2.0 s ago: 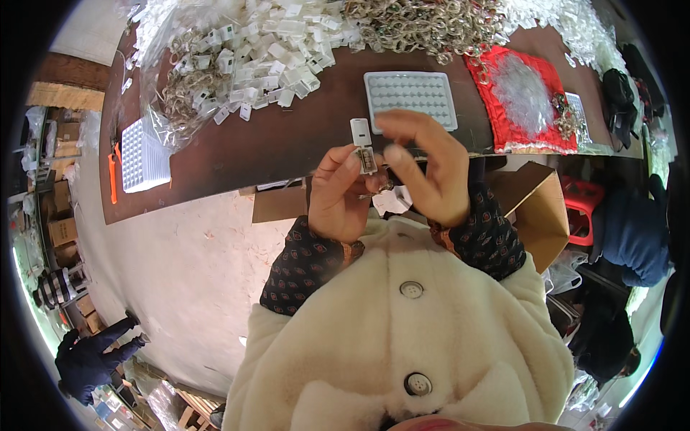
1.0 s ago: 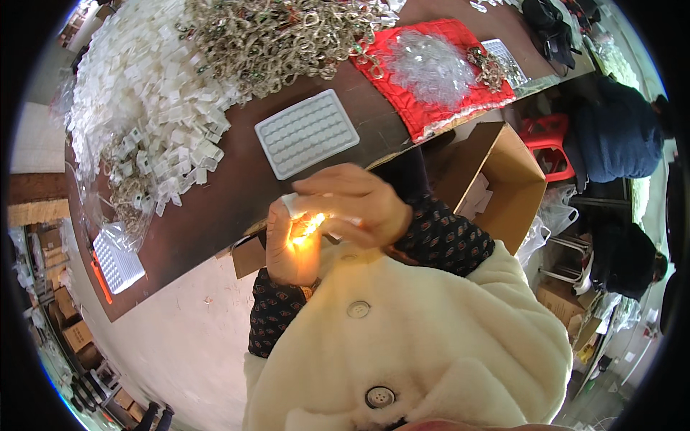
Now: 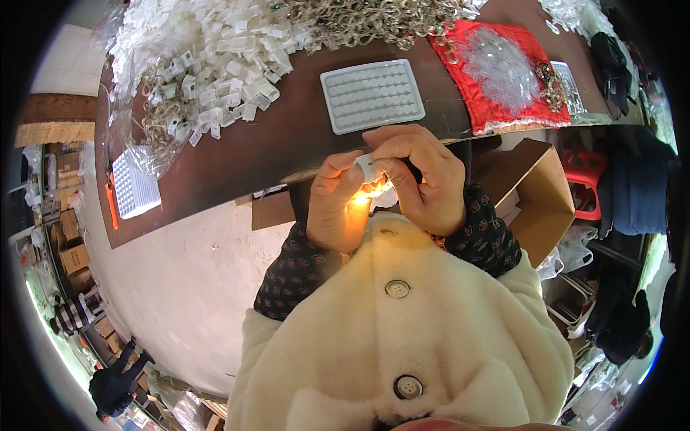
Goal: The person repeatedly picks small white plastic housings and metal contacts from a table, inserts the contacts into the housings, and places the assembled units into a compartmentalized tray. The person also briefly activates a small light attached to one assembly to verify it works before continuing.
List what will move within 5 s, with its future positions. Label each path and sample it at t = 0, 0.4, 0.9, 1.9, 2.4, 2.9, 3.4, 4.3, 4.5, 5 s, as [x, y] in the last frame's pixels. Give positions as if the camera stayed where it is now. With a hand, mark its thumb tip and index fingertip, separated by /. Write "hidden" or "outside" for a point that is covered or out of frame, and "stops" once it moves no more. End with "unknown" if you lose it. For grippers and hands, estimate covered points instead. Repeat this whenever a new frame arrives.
white battery housing with coiled light string: [368, 169] [366, 173] [333, 174] hidden hidden hidden hidden hidden hidden hidden
small white hinged plastic housing: hidden hidden hidden hidden hidden hidden [261, 105] [294, 143] [298, 141] [284, 151]
coiled light string with metal contacts: hidden hidden hidden hidden hidden hidden hidden hidden outside [348, 7]
left hand: [350, 171]/[358, 155] [347, 172]/[352, 161] [317, 162]/[331, 145] [249, 102]/[238, 93] [229, 100]/[225, 92] [246, 56]/[239, 47] [258, 95]/[249, 101] [303, 150]/[297, 145] [302, 151]/[297, 141] [297, 158]/[287, 148]
right hand: [383, 164]/[381, 155] [382, 172]/[378, 164] [396, 123]/[393, 117] [531, 188]/[543, 181] [417, 127]/[417, 105] [367, 155]/[357, 139] [336, 143]/[328, 113] outside outside outside

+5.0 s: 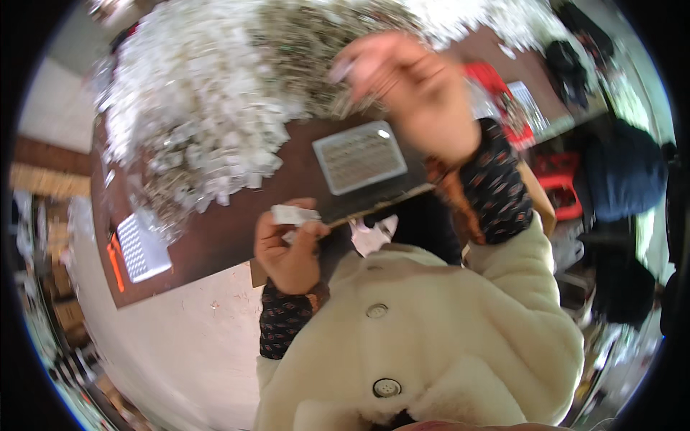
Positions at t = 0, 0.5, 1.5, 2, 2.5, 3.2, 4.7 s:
small white hinged plastic housing: [295, 215] [299, 221] [348, 216] [353, 205] [343, 219] [332, 219] [318, 202]
coiled light string with metal contacts: [347, 95] [348, 242] [368, 231] [392, 251] [369, 241] [369, 257] [341, 242]
left hand: [307, 220]/[297, 213] [315, 221]/[300, 225] [359, 232]/[347, 221] [362, 227]/[349, 217] [352, 234]/[337, 227] [340, 233]/[325, 227] [313, 217]/[315, 205]
right hand: [361, 79]/[346, 72] [352, 239]/[354, 224] [379, 228]/[375, 218] [375, 235]/[366, 222] [372, 231]/[373, 220] [367, 235]/[368, 220] [346, 191]/[340, 185]

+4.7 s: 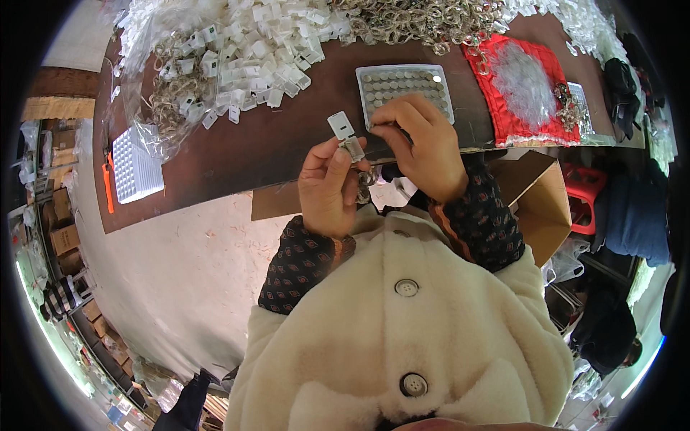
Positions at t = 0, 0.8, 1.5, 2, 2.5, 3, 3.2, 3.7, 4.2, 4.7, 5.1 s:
small white hinged plastic housing: [346, 136] [362, 142] [365, 146] [383, 162] [373, 170] [386, 166] [395, 163] [390, 164] [392, 166] [417, 155] [299, 192]
coiled light string with metal contacts: [363, 187] [376, 190] [380, 199] [381, 216] [381, 217] [396, 210] [400, 209] [401, 204] [400, 207] [411, 201] [325, 224]
left hand: [336, 151]/[341, 139] [349, 154]/[357, 146] [354, 162]/[357, 154] [366, 169]/[372, 164] [350, 159]/[378, 152] [365, 162]/[393, 153] [376, 160]/[391, 156] [379, 162]/[385, 159] [380, 161]/[387, 156] [402, 155]/[404, 148] [283, 200]/[284, 193]
right hand: [382, 129]/[378, 120] [389, 154]/[380, 141] [383, 159]/[379, 147] [386, 148]/[374, 138] [388, 179]/[380, 171] [403, 177]/[401, 166] [419, 179]/[419, 159] [503, 124]/[506, 110] [497, 109]/[499, 105] [471, 128]/[466, 124] [304, 171]/[292, 165]

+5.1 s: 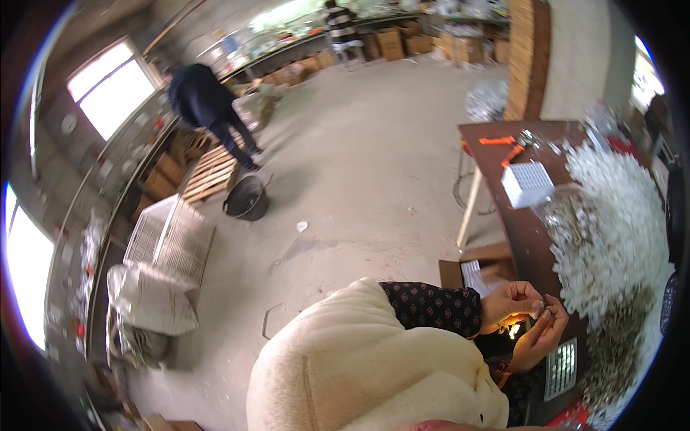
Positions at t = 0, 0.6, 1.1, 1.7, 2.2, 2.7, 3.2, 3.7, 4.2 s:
small white hinged plastic housing: [536, 312] [523, 294] [519, 325] hidden hidden hidden hidden hidden hidden
coiled light string with metal contacts: [514, 329] [505, 308] [504, 343] hidden hidden hidden hidden [508, 383] [510, 370]
small white hinged plastic housing: hidden hidden hidden hidden hidden hidden hidden [538, 368] [536, 348]
left hand: [535, 304]/[535, 303] [520, 288]/[519, 285] [534, 306]/[532, 319] [557, 291]/[555, 279] [553, 306]/[548, 303] [560, 303]/[560, 297] [558, 313]/[558, 307] [534, 370]/[537, 374] [532, 350]/[534, 352]
right hand: [549, 314]/[549, 307] [531, 295]/[531, 292] [537, 363]/[544, 357] [526, 390]/[530, 387] [562, 322]/[570, 312] [571, 304]/[575, 293] [567, 334]/[575, 323] outside [570, 416]/[572, 415]

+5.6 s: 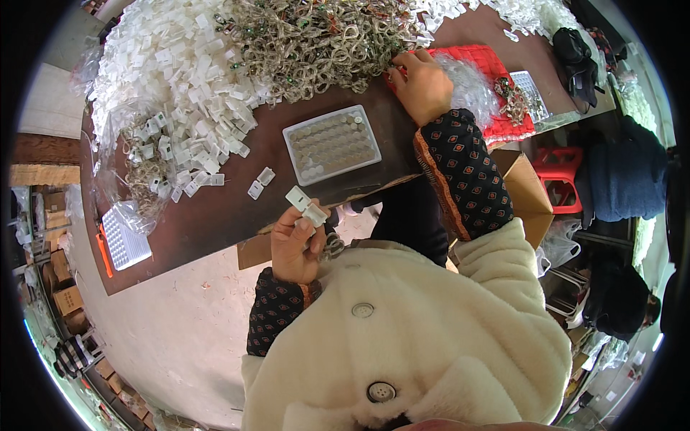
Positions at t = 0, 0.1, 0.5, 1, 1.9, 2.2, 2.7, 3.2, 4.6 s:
small white hinged plastic housing: hidden hidden hidden hidden [371, 119] [369, 120] [366, 120] [350, 163] [298, 225]
coiled light string with metal contacts: [332, 247] [332, 246] [338, 243] [361, 206] [389, 149] [390, 149] [386, 150] [375, 201] [339, 243]
small white hinged plastic housing: [306, 206] [306, 205] [315, 202] [363, 143] [398, 100] [395, 102] [389, 100] [373, 138] [307, 196]
coiled light string with metal contacts: [396, 71] [398, 73] [398, 98] [407, 117] [424, 127] [422, 128] [421, 132] [396, 176] [356, 229]
left hand: [303, 222]/[313, 202] [303, 222]/[313, 202] [310, 218]/[321, 198] [361, 160]/[365, 142] [400, 118]/[392, 106] [397, 120]/[388, 107] [393, 117]/[385, 103] [381, 158]/[372, 146] [312, 216]/[300, 205]
right hand: [392, 69]/[399, 58] [395, 69]/[402, 58] [399, 96]/[399, 86] [406, 103]/[403, 97] [418, 109]/[408, 104] [416, 107]/[407, 101] [416, 110]/[407, 103] [404, 148]/[403, 137] [339, 214]/[342, 196]

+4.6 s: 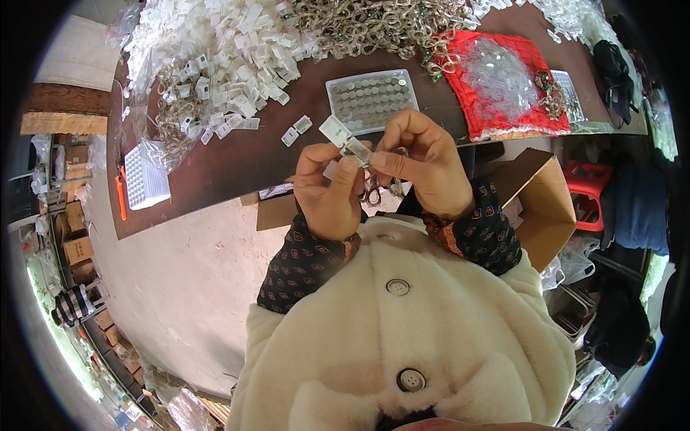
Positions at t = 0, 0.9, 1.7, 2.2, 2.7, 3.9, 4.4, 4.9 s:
coiled light string with metal contacts: [371, 194] [360, 190] [368, 196] [362, 188] [364, 201] [357, 208] [379, 205] [382, 209]
small white hinged plastic housing: [345, 141] [340, 144] [355, 141] [349, 141] [356, 149] [354, 165] [369, 163] [376, 163]
coiled light string with metal contacts: [390, 181] [373, 173] [374, 183] [374, 173] [381, 187] [372, 204] [398, 196] [400, 197]
left hand: [347, 162]/[336, 150] [334, 160]/[339, 149] [348, 161]/[349, 148] [340, 156]/[341, 145] [345, 162]/[348, 154] [332, 162]/[360, 148] [352, 159]/[371, 162] [359, 161]/[375, 156]
right hand: [376, 162]/[381, 145] [388, 124]/[379, 114] [371, 152]/[355, 144] [375, 127]/[367, 116] [371, 155]/[364, 149] [369, 169]/[360, 165] [465, 127]/[466, 112] [487, 104]/[487, 100]

